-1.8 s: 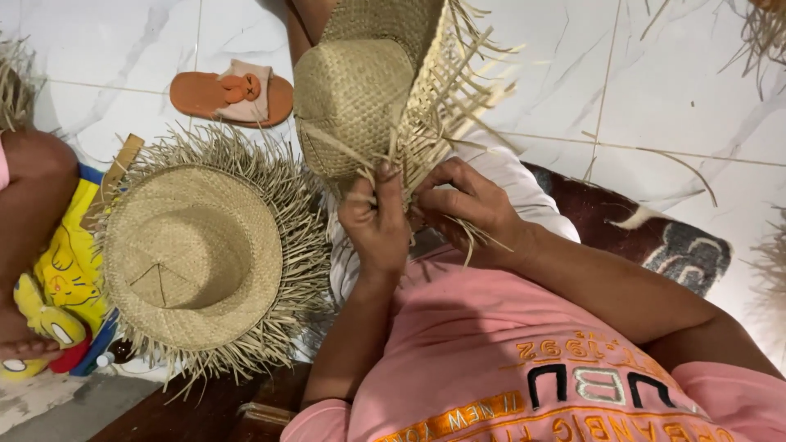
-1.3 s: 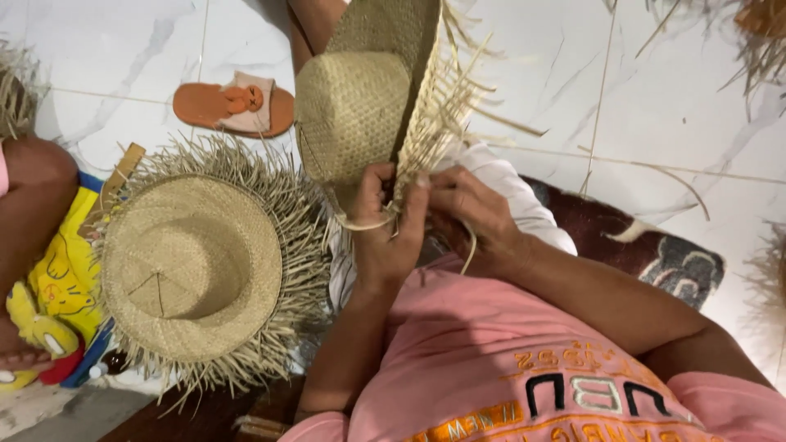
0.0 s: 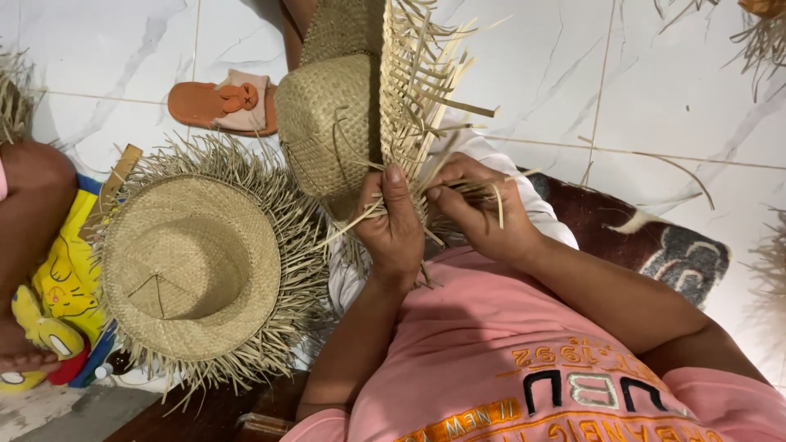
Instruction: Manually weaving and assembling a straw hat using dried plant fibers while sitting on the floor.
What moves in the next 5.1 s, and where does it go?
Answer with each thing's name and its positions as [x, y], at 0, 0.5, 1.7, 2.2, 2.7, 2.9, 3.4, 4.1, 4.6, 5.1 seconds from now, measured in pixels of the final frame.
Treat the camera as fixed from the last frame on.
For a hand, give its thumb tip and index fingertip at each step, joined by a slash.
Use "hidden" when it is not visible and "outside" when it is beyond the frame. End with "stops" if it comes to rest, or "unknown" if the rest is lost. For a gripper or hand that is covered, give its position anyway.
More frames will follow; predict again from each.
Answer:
partly woven straw hat: [366, 108] [374, 112] [368, 106] [347, 102] [362, 102] [365, 102] [367, 104] [372, 103] stops
left hand: [393, 168]/[412, 192] [414, 176]/[431, 202] [390, 198]/[404, 194] [374, 173]/[365, 154] [378, 170]/[399, 170] [384, 171]/[402, 169] [382, 167]/[404, 180] [390, 172]/[408, 176] [400, 177]/[399, 164] [395, 172]/[412, 175]
right hand: [436, 196]/[438, 193] [429, 207]/[431, 203] [411, 192]/[414, 184] [423, 188]/[423, 188] [434, 198]/[426, 198] [432, 200]/[426, 204] [426, 227]/[420, 216] [421, 203]/[421, 194] [447, 182]/[441, 181] [425, 221]/[427, 213]

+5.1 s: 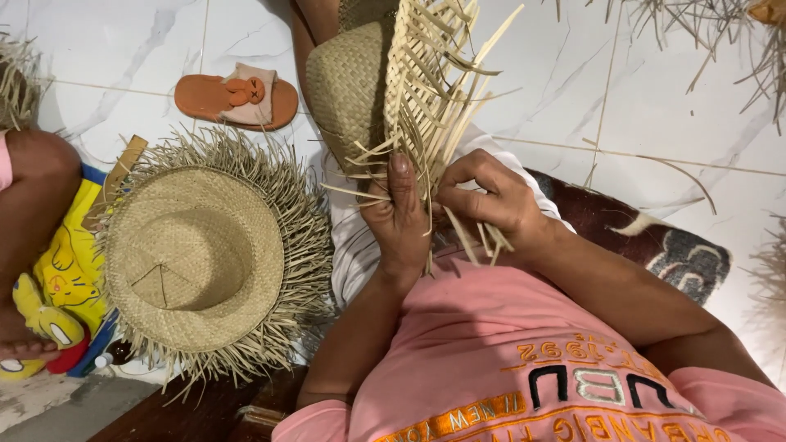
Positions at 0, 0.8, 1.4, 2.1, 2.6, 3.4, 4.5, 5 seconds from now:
left hand: [404, 162]/[422, 166] [410, 173]/[409, 157] [368, 156]/[397, 175] [393, 174]/[391, 152] [395, 166]/[399, 146] [395, 163]/[407, 164] [383, 168]/[408, 203] [389, 165]/[407, 207]
right hand: [434, 212]/[436, 204] [455, 163]/[452, 159] [442, 188]/[436, 191] [437, 220]/[435, 204] [447, 183]/[451, 179] [434, 217]/[434, 211] [465, 185]/[445, 170] [444, 228]/[439, 218]

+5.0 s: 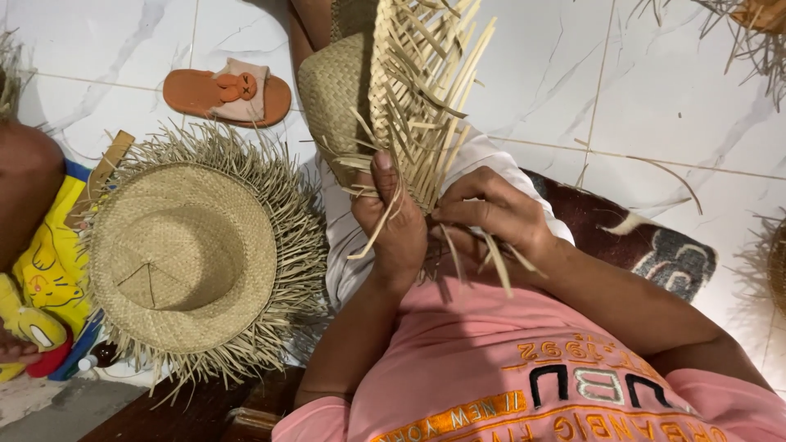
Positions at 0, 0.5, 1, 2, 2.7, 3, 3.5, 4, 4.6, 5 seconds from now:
partly woven straw hat: [378, 98] [388, 100] [386, 98] [394, 99] [362, 79] [369, 87] [364, 85] [357, 93] [363, 94] [366, 92]
left hand: [388, 165]/[405, 207] [402, 167]/[420, 193] [394, 167]/[413, 191] [410, 159]/[431, 174] [396, 164]/[391, 154] [379, 151]/[401, 169] [395, 178]/[376, 151] [395, 186]/[381, 153] [396, 163]/[397, 151] [404, 174]/[399, 153]
right hand: [443, 229]/[438, 218] [445, 200]/[448, 198] [465, 185]/[451, 185] [448, 196]/[455, 198] [437, 202]/[439, 194] [441, 186]/[433, 185] [424, 216]/[418, 207] [440, 181]/[435, 182] [435, 204]/[431, 200] [432, 197]/[432, 191]

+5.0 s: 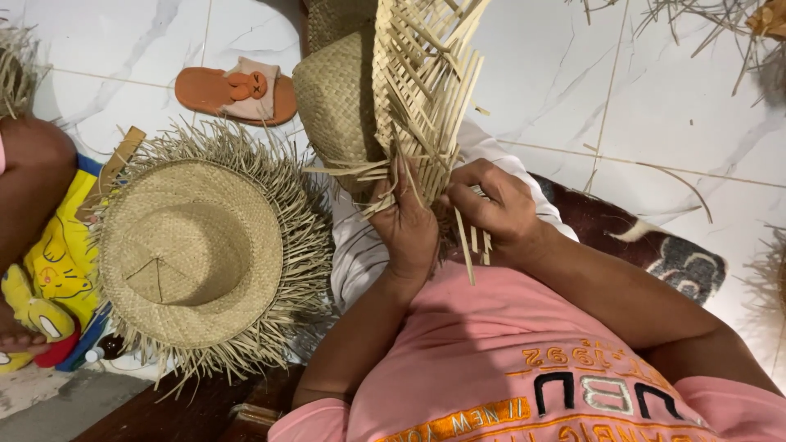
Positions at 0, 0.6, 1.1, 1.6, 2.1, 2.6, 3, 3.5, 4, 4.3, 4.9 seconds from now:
partly woven straw hat: [376, 96] [381, 96] [381, 96] [390, 97] [384, 95] [388, 96] [393, 99] [371, 96] [374, 98] [372, 101] [383, 110]
left hand: [412, 178]/[408, 156] [406, 167]/[422, 175] [414, 169]/[428, 176] [418, 167]/[427, 165] [420, 173]/[416, 158] [425, 168]/[436, 170] [430, 175]/[444, 179] [412, 155]/[408, 133] [382, 162]/[369, 139] [389, 154]/[369, 125] [410, 169]/[407, 163]
right hand: [440, 203]/[440, 196] [466, 183]/[456, 183] [441, 217]/[446, 212] [447, 193]/[452, 191] [471, 185]/[459, 186] [457, 212]/[454, 204] [456, 181]/[457, 182] [443, 217]/[442, 202] [443, 186]/[439, 187] [443, 200]/[436, 197] [438, 198]/[443, 196]

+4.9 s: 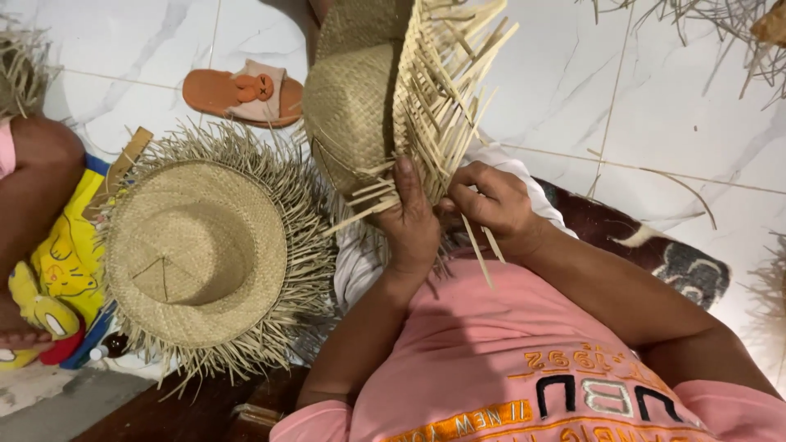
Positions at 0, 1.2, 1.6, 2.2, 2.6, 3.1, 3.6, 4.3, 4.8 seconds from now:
partly woven straw hat: [388, 108] [390, 109] [391, 111] [390, 101] [355, 113] [356, 120] [367, 109] [366, 110] [350, 109]
left hand: [414, 167]/[411, 161] [419, 163]/[434, 166] [419, 164]/[438, 168] [412, 206]/[408, 187] [389, 224]/[395, 209] [391, 213]/[394, 200] [383, 199]/[401, 190] [388, 207]/[410, 202] [386, 190]/[370, 166]
right hand: [442, 196]/[446, 195] [447, 202]/[447, 186] [465, 178]/[468, 169] [439, 228]/[443, 222] [416, 221]/[417, 218] [435, 184]/[425, 178] [425, 235]/[424, 225] [427, 207]/[428, 201] [428, 209]/[418, 202]

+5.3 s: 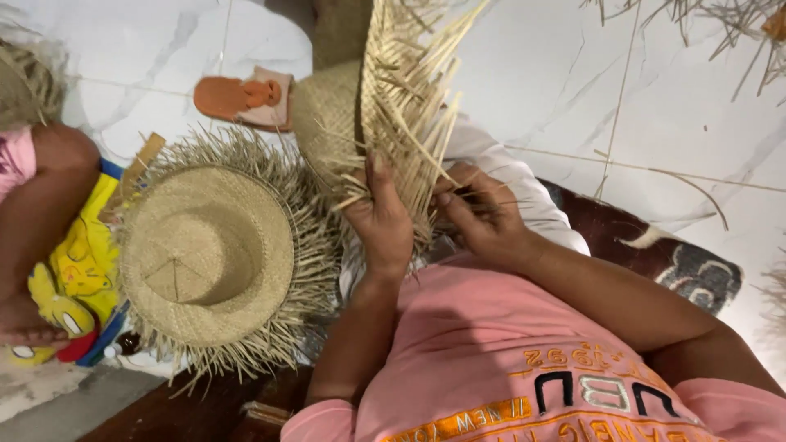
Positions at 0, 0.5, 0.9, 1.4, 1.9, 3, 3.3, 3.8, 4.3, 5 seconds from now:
left hand: [385, 168]/[378, 148] [377, 166]/[367, 151] [384, 172]/[386, 163] [384, 169]/[399, 170] [379, 157]/[398, 195] [397, 171]/[417, 178] [385, 160]/[405, 187] [380, 161]/[407, 189] [397, 168]/[415, 180] [431, 181]/[435, 178]
right hand: [442, 202]/[438, 201] [430, 229]/[420, 219] [426, 233]/[419, 227] [430, 202]/[422, 199] [445, 191]/[438, 188] [451, 185]/[444, 190] [447, 190]/[432, 178] [429, 221]/[425, 212] [437, 227]/[432, 205] [451, 182]/[454, 177]

